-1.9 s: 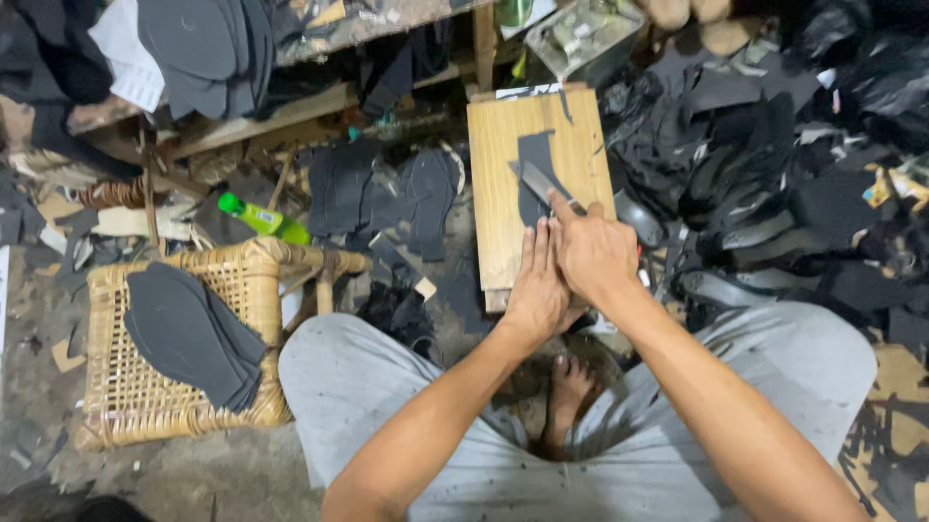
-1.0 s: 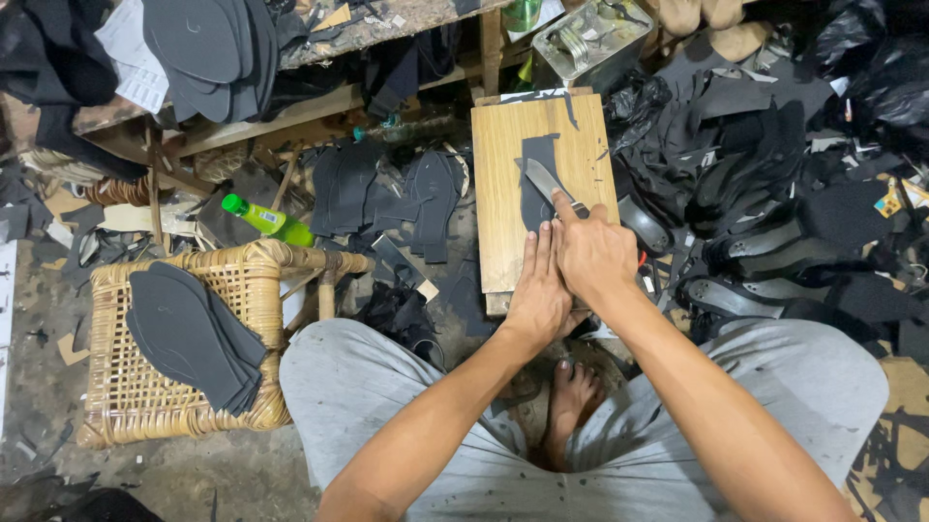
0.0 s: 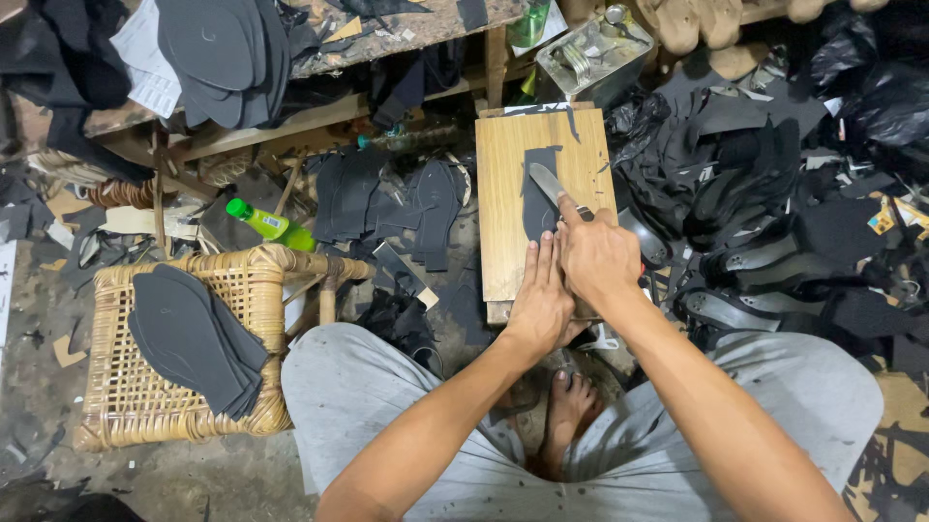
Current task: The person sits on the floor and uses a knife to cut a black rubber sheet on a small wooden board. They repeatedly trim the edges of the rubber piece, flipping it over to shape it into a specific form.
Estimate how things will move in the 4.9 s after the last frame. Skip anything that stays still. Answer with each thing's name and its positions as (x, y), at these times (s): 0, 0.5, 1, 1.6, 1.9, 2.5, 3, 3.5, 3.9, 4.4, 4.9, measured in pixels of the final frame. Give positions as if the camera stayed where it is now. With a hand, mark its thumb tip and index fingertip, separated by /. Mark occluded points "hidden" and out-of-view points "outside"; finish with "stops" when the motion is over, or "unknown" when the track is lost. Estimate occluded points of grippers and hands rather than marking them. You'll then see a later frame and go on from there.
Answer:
knife with dark handle: (563, 199) (559, 133) (556, 196) (551, 184) (553, 178) (551, 170) (550, 170) (550, 180) (553, 169) (544, 132) (592, 187)
black rubber sole piece: (541, 215) (549, 196) (537, 208) (535, 206) (537, 201) (536, 197) (534, 197) (534, 206) (535, 198) stops
left hand: (579, 327)/(565, 261) (580, 318)/(573, 235) (569, 320)/(561, 238) (574, 316)/(565, 246) (571, 312)/(560, 242) (574, 310)/(563, 235) (571, 313)/(561, 238) (575, 322)/(561, 246) (573, 316)/(562, 235) (580, 301)/(569, 226) (552, 220)/(515, 183)
right hand: (560, 227)/(564, 195) (565, 147)/(567, 136) (560, 227)/(560, 197) (550, 212)/(556, 183) (551, 206)/(556, 175) (550, 197)/(554, 168) (548, 194)/(551, 164) (550, 208)/(554, 176) (551, 196)/(555, 164) (545, 164)/(550, 138) (566, 213)/(590, 175)

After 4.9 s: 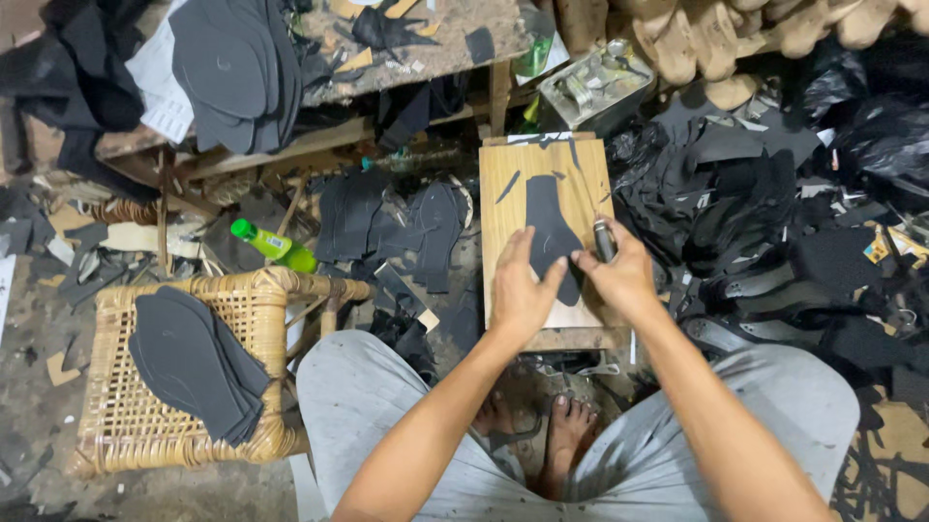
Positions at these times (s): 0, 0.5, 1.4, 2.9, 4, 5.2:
knife with dark handle: (601, 228) (624, 181) (627, 164) (633, 173) (573, 260) (562, 239)
black rubber sole piece: (552, 241) (563, 230) (571, 228) (582, 220) (548, 253) (544, 243)
left hand: (563, 261)/(526, 225) (547, 242)/(549, 229) (553, 231)/(560, 224) (572, 246)/(580, 217) (574, 311)/(553, 264) (566, 313)/(555, 257)
right hand: (576, 253)/(598, 216) (589, 222)/(609, 196) (595, 217)/(610, 173) (598, 215)/(609, 174) (579, 288)/(577, 258) (563, 264)/(565, 235)

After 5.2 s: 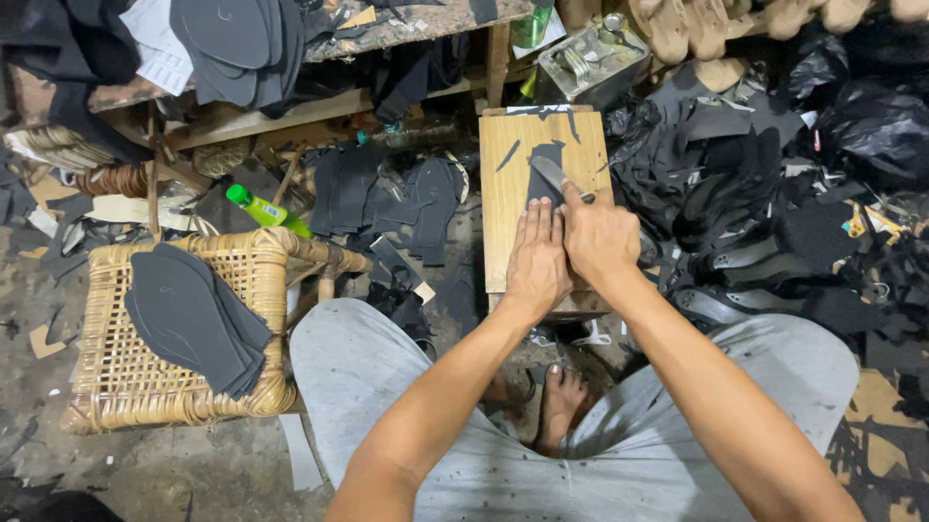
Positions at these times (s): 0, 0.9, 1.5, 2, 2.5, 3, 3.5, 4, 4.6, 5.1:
knife with dark handle: (563, 184) (564, 198) (566, 191) (562, 174) (565, 184) (565, 179) (567, 177) (568, 175) (568, 142) (573, 167)
left hand: (564, 259)/(555, 205) (562, 238)/(556, 202) (562, 248)/(559, 205) (561, 247)/(557, 199) (562, 245)/(558, 200) (565, 242)/(557, 197) (564, 244)/(559, 200) (565, 243)/(561, 195) (578, 236)/(557, 192) (577, 239)/(558, 191)
right hand: (564, 209)/(566, 182) (566, 225)/(568, 198) (566, 215)/(570, 188) (562, 199)/(565, 173) (566, 211)/(568, 184) (567, 206)/(570, 180) (569, 203)/(572, 177) (568, 198)/(572, 171) (567, 164)/(568, 139) (580, 195)/(577, 168)

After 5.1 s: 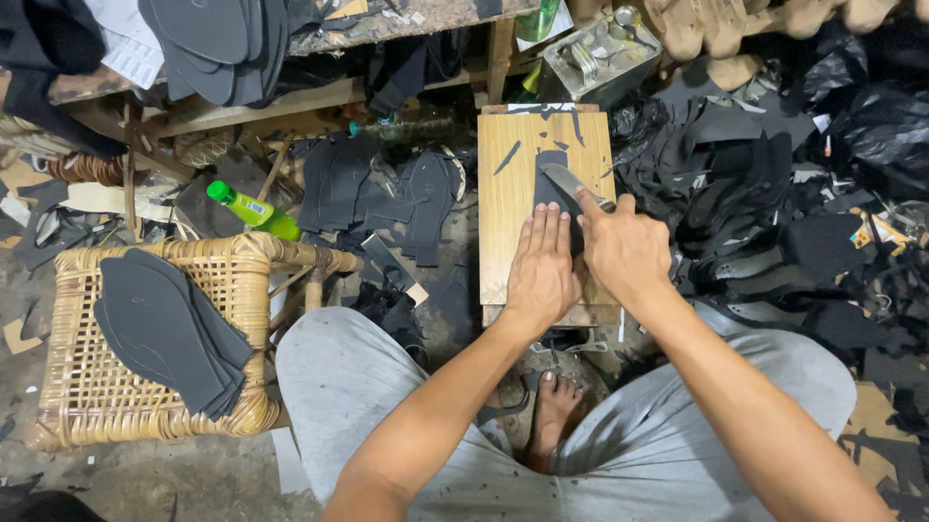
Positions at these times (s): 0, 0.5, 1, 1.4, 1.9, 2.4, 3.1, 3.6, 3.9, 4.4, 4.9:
knife with dark handle: (578, 190) (578, 186) (581, 156) (578, 183) (580, 178) (573, 195) (607, 144) (610, 145) (628, 137) (599, 151) (609, 179)
black rubber sole piece: (555, 197) (556, 199) (559, 194) (555, 197) (559, 197) (558, 216) (600, 200) (594, 193) (575, 190) (552, 213) (573, 235)
left hand: (578, 264)/(560, 212) (571, 267)/(562, 213) (585, 258)/(563, 209) (577, 266)/(562, 210) (576, 272)/(564, 217) (555, 220)/(520, 179) (634, 212)/(606, 158) (612, 197)/(595, 156) (566, 164)/(560, 147) (524, 156)/(525, 157) (588, 245)/(572, 199)
right hand: (583, 221)/(582, 190) (584, 213)/(582, 184) (588, 180)/(584, 154) (584, 210)/(580, 182) (583, 203)/(584, 173) (571, 222)/(606, 184) (606, 169)/(576, 156) (596, 168)/(577, 149) (592, 174)/(599, 140) (571, 194)/(577, 161) (612, 216)/(625, 182)

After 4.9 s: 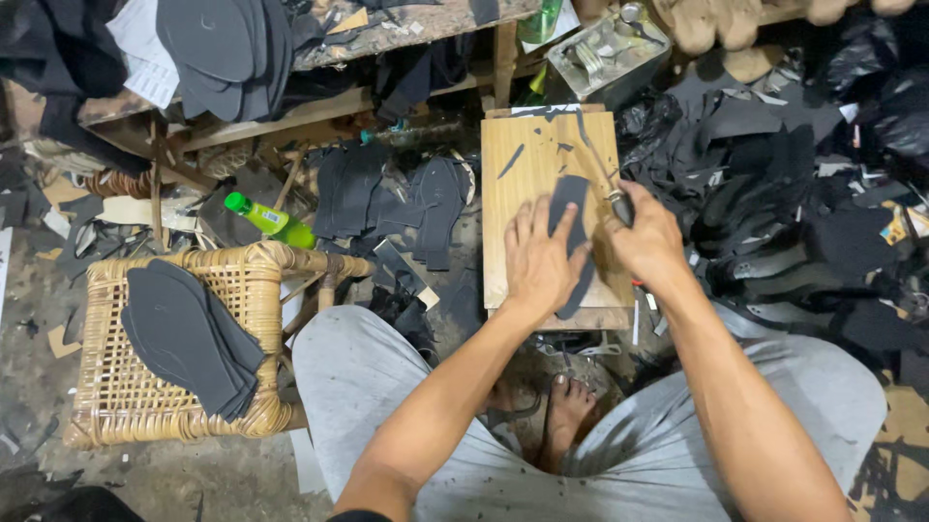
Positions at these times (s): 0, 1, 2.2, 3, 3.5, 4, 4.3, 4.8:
knife with dark handle: (608, 181) (594, 219) (585, 209) (587, 170) (587, 220) (579, 204) (574, 177) (589, 211)
black rubber sole piece: (572, 239) (556, 212) (557, 199) (554, 204) stops
left hand: (586, 248)/(569, 203) (586, 246)/(559, 200) (582, 227)/(569, 193) (589, 262)/(561, 204) (580, 254)/(556, 207) (572, 236)/(556, 202) (576, 256)/(565, 197) (583, 257)/(559, 207)
right hand: (612, 219)/(625, 184) (598, 250)/(600, 224) (581, 239)/(590, 219) (592, 189)/(596, 179) (594, 251)/(595, 225) (580, 237)/(586, 211) (570, 202)/(581, 187) (600, 241)/(603, 217)

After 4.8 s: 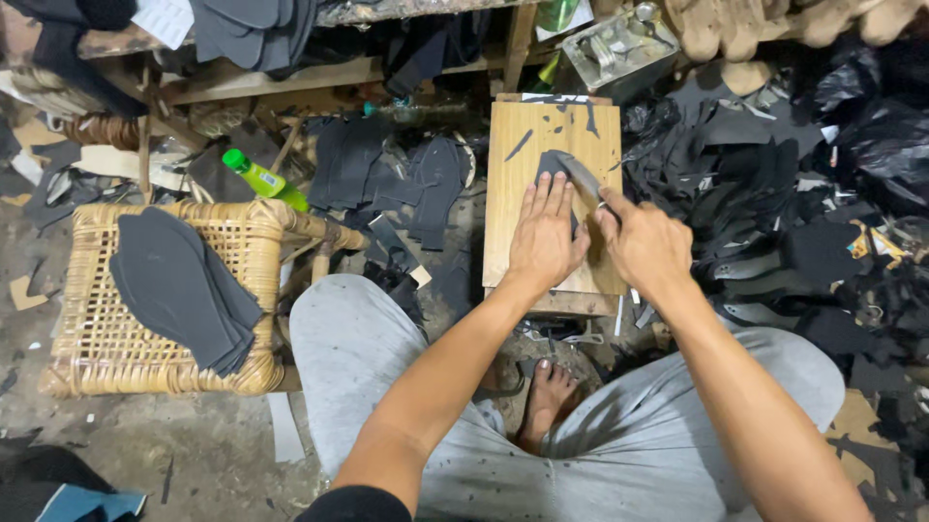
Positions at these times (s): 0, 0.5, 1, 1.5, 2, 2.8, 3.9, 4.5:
knife with dark handle: (592, 186) (587, 182) (578, 180) (576, 150) (586, 189) (582, 151) (569, 149) (629, 180)
black rubber sole piece: (555, 174) (555, 170) (552, 168) (556, 178) (556, 178) (553, 177) (550, 174) (553, 221)
left hand: (581, 231)/(563, 183) (582, 225)/(565, 180) (575, 209)/(561, 182) (582, 244)/(566, 188) (581, 235)/(565, 188) (582, 245)/(564, 189) (578, 235)/(563, 185) (557, 207)/(505, 140)
right hand: (601, 215)/(605, 193) (593, 209)/(595, 187) (576, 209)/(584, 187) (586, 174)/(588, 161) (597, 218)/(598, 196) (589, 176)/(594, 164) (575, 178)/(581, 159) (610, 206)/(619, 195)

